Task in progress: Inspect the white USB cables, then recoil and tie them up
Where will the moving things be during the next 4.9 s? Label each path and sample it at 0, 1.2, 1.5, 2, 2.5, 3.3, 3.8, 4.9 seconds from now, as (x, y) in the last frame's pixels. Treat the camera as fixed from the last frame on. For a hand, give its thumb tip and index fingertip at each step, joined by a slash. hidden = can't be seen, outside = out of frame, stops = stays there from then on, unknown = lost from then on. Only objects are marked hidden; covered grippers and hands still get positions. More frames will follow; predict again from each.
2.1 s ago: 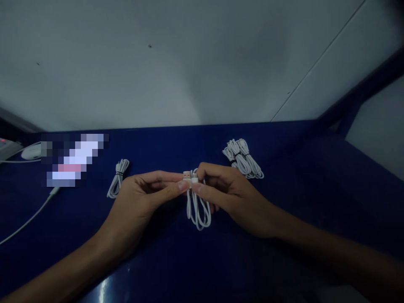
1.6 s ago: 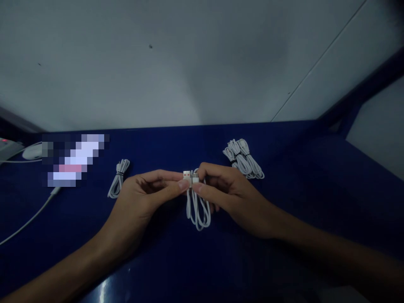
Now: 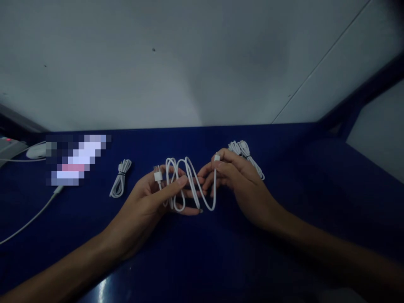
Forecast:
white USB cable: (187, 184) (194, 181) (196, 178) (198, 181) (197, 178) (200, 176) (201, 177) (206, 182)
left hand: (191, 175)/(190, 175) (181, 168)/(196, 170) (175, 166)/(190, 166) (181, 169)/(190, 173) (171, 164)/(182, 170) (188, 172)/(194, 179) (187, 172)/(195, 173) (195, 184)/(197, 177)
right hand: (209, 162)/(210, 173) (203, 162)/(198, 177) (208, 156)/(205, 171) (211, 156)/(205, 173) (213, 154)/(207, 171) (204, 160)/(204, 168) (204, 163)/(203, 168) (197, 172)/(202, 179)

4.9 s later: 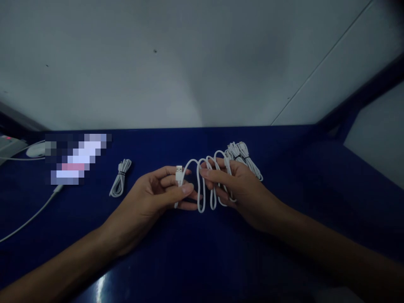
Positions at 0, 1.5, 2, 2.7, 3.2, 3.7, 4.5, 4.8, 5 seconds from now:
white USB cable: (206, 182) (194, 172) (193, 173) (197, 175) (195, 173) (194, 177) stops
left hand: (195, 184)/(197, 177) (174, 167)/(175, 169) (175, 166)/(176, 170) (176, 165)/(177, 172) (172, 165)/(173, 170) (179, 169)/(182, 171) (178, 168)/(182, 171) (178, 169)/(182, 169) (180, 171)/(186, 169)
right hand: (197, 172)/(202, 179) (211, 154)/(195, 159) (200, 166)/(197, 173) (202, 163)/(203, 181) (208, 158)/(197, 170) (199, 169)/(201, 179) (201, 164)/(196, 171) (203, 158)/(200, 171) (205, 157)/(205, 172)

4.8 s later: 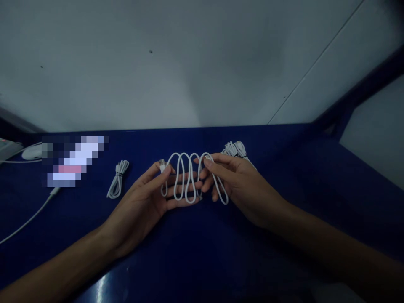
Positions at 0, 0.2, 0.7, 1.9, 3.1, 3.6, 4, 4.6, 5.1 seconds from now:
white USB cable: (192, 178) (193, 179) (189, 175) (193, 168) stops
left hand: (176, 169)/(180, 169) (177, 171)/(184, 169) (176, 168)/(181, 166) (174, 166)/(179, 166) (176, 168)/(184, 165) (171, 164)/(177, 167) (170, 165)/(175, 168) (169, 163)/(174, 168) (157, 154)/(172, 165)
right hand: (200, 158)/(197, 171) (203, 156)/(202, 172) (206, 156)/(202, 162) (211, 149)/(204, 152) (212, 149)/(208, 151) (213, 148)/(210, 151) stops

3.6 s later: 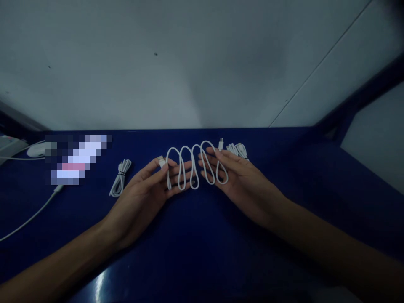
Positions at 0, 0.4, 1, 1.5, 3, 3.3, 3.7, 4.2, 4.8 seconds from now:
left hand: (173, 164)/(178, 166) (171, 164)/(176, 168) (170, 163)/(175, 167) (159, 153)/(173, 164) (175, 168)/(182, 164) (175, 168)/(183, 164) (176, 168)/(180, 164) (174, 167)/(181, 161) (170, 164)/(176, 157)

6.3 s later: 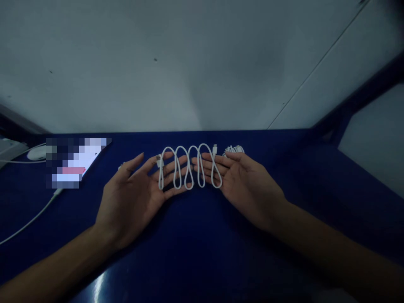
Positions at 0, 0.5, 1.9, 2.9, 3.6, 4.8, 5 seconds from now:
white USB cable: (189, 167) (186, 173) (185, 179) (186, 178) (189, 183) (192, 187) (195, 191)
left hand: (150, 153)/(169, 150) (157, 158)/(177, 151) (172, 165)/(190, 156) (189, 183)/(199, 166) (189, 179)/(203, 192) (195, 192)/(208, 191) (196, 193)/(199, 213)
right hand: (221, 151)/(203, 150) (204, 163)/(190, 161) (196, 169)/(192, 179) (194, 175)/(198, 171) (192, 175)/(189, 166) (195, 180)/(190, 178) (193, 180)/(189, 184)

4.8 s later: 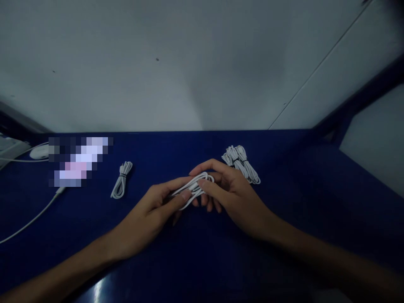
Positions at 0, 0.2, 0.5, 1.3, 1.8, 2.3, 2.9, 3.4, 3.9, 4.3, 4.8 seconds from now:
white USB cable: (193, 189) (197, 192) (200, 201) (202, 199) (194, 213) (191, 209) (194, 212) (198, 207) (201, 213) (198, 220) (200, 207)
left hand: (196, 193)/(209, 192) (198, 195)/(200, 214) (202, 201)/(202, 222) (198, 199)/(192, 222) (201, 203)/(193, 221) (195, 193)/(188, 220) (198, 196)/(191, 223) (199, 201)/(195, 226) (205, 202)/(203, 229) (202, 206)/(198, 237) (203, 201)/(195, 231)
right hand: (197, 181)/(191, 180) (195, 182)/(190, 185) (193, 193)/(198, 198) (204, 177)/(212, 201) (196, 187)/(210, 205) (193, 190)/(202, 201) (195, 191)/(206, 207) (199, 185)/(204, 208) (198, 189)/(206, 207) (197, 194)/(210, 211) (201, 185)/(210, 204)

